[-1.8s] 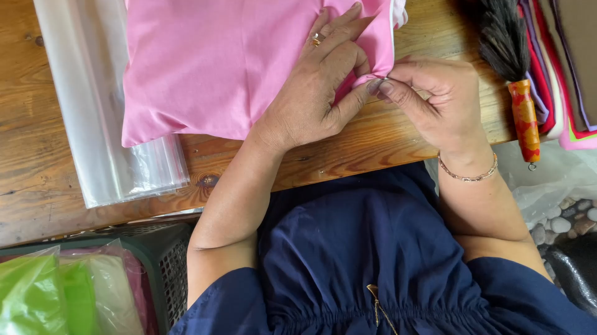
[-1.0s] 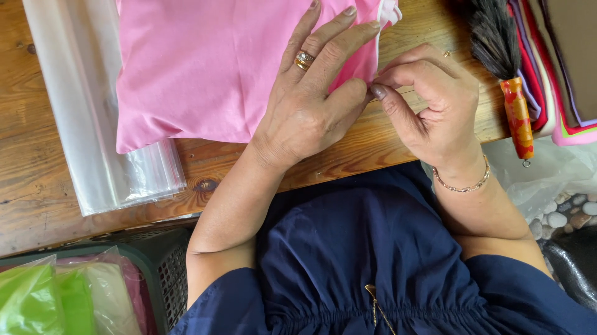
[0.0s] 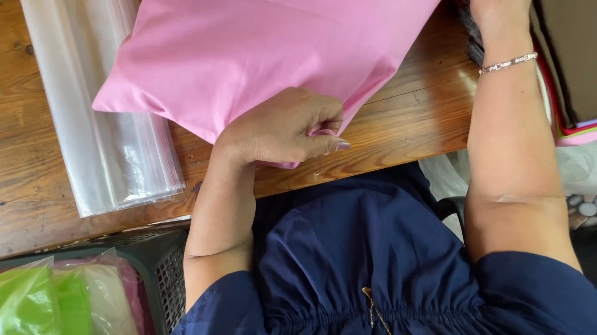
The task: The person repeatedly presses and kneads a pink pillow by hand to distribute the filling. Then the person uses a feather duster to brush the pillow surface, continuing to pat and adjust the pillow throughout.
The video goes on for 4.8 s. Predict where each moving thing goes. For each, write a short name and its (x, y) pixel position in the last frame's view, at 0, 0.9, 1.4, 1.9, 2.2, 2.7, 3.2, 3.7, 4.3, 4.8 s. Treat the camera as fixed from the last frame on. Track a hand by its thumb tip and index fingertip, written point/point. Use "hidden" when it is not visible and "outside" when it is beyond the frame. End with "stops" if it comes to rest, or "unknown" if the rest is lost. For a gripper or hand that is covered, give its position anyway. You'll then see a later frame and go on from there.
pink pillow: (266, 51) (269, 82) (319, 62) (320, 69) (324, 70) (323, 75) (334, 65) (324, 72) stops
left hand: (341, 145)/(317, 140) (286, 43)/(251, 16) (350, 144)/(352, 83) unknown
right hand: outside (362, 63)/outside unknown

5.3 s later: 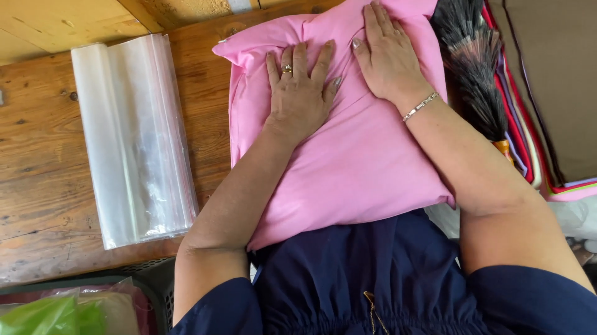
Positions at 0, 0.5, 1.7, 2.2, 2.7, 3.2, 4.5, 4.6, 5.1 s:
pink pillow: (336, 123) (337, 122) (358, 119) (344, 125) (335, 118) (340, 117) (342, 121) (334, 123) (342, 110)
left hand: (333, 78)/(322, 42) (332, 79)/(307, 32) (288, 128)/(243, 123) (342, 79)/(325, 40) (339, 96)/(329, 47) (345, 105)/(332, 59) (303, 156)/(273, 145) (315, 129)/(282, 101) (357, 118)/(338, 74)
right hand: (349, 40)/(359, 5) (347, 53)/(360, 10) (431, 30)/(456, 41) (369, 108)/(353, 81) (326, 92)/(333, 61) (328, 87)/(334, 46) (414, 62)/(433, 57) (392, 95)/(407, 94) (377, 94)/(383, 59)

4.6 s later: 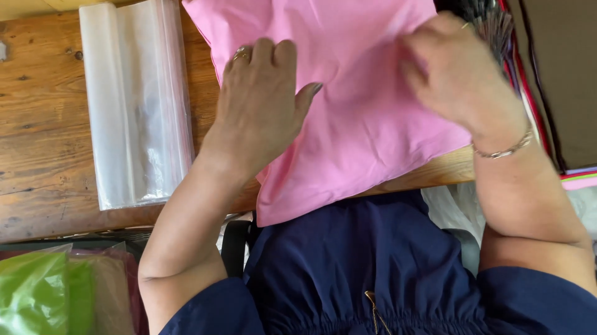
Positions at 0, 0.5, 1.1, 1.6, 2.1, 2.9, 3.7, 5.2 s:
pink pillow: (340, 88) (348, 84) (350, 87) (350, 80) (353, 85) (344, 119) (344, 99) (341, 93)
left hand: (321, 89)/(291, 57) (363, 92)/(347, 45) (350, 101)/(319, 85) (342, 106)/(342, 74) (321, 92)/(316, 61) (333, 83)/(318, 88) (329, 121)/(329, 111) (340, 88)/(325, 31)
right hand: (401, 65)/(415, 66) (384, 69)/(394, 34) (390, 97)/(398, 71) (359, 107)/(358, 79) (407, 108)/(398, 65) (367, 83)/(389, 92) (370, 121)/(364, 111) (377, 85)/(346, 40)

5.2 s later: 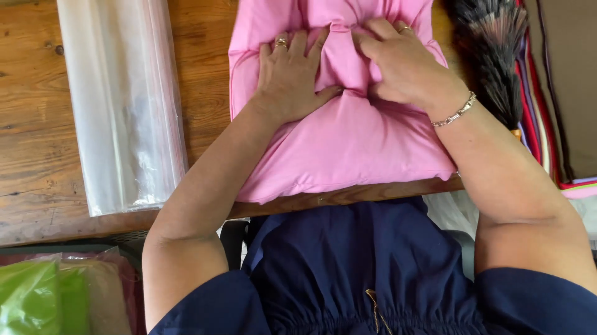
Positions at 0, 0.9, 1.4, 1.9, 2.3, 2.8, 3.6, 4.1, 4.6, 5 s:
pink pillow: (340, 95) (343, 100) (340, 96) (336, 78) (330, 75) (334, 87) (338, 86) (348, 80) (337, 96) (346, 89)
left hand: (340, 90)/(325, 28) (321, 130)/(323, 108) (327, 147)/(309, 44) (321, 103)/(297, 101) (317, 87)/(298, 26) (320, 123)/(284, 122) (334, 72)/(305, 88) (325, 75)/(313, 19) (335, 105)/(289, 104) (331, 101)/(319, 46)
right hand: (379, 87)/(347, 38) (364, 136)/(352, 122) (397, 149)/(398, 50) (389, 84)/(396, 94) (351, 134)/(373, 56) (444, 82)/(414, 40) (395, 77)/(418, 79) (368, 80)/(350, 43) unknown

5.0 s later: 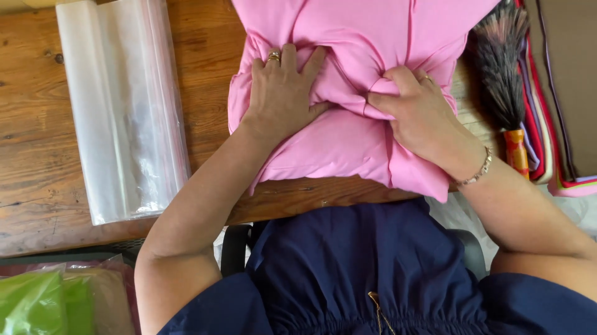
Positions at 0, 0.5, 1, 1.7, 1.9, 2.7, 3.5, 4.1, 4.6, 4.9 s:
pink pillow: (347, 91) (363, 110) (356, 109) (349, 100) (347, 100) (335, 83) (338, 88) (342, 87) (343, 89) (337, 90)
left hand: (332, 103)/(319, 48) (343, 88)/(330, 19) (330, 62)/(324, 59) (301, 38)/(274, 66) (322, 73)/(268, 33) (331, 62)/(306, 69) (362, 86)/(341, 93) (348, 92)/(357, 70) (367, 94)/(327, 22) (349, 81)/(308, 18)
right hand: (397, 111)/(370, 98) (405, 81)/(393, 17) (384, 49)/(396, 44) (455, 13)/(424, 3) (436, 36)/(458, 10) (373, 79)/(371, 73) (383, 75)/(391, 41) (381, 77)/(389, 48) (370, 38)/outside (369, 43)/(361, 24)

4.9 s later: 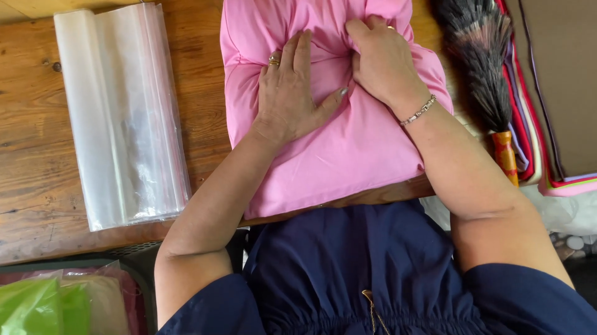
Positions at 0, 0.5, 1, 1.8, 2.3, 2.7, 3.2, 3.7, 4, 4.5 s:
pink pillow: (334, 100) (331, 99) (329, 114) (337, 114) (335, 126) (347, 98) (356, 95) (368, 91) (352, 97) (334, 111)
left hand: (346, 92)/(306, 33) (323, 75)/(292, 13) (321, 78)/(318, 62) (329, 83)/(324, 59) (331, 104)/(311, 42) (279, 42)/(278, 27) (358, 118)/(338, 71) (305, 70)/(293, 76) (356, 113)/(339, 59) (262, 110)/(268, 100)
right hand: (364, 56)/(356, 39) (373, 22)/outside (322, 62)/(315, 46) (349, 23)/(353, 24) (317, 110)/(323, 103) outside (356, 132)/(366, 80) (396, 80)/(422, 40) (381, 114)/(374, 93) (426, 78)/(425, 65)

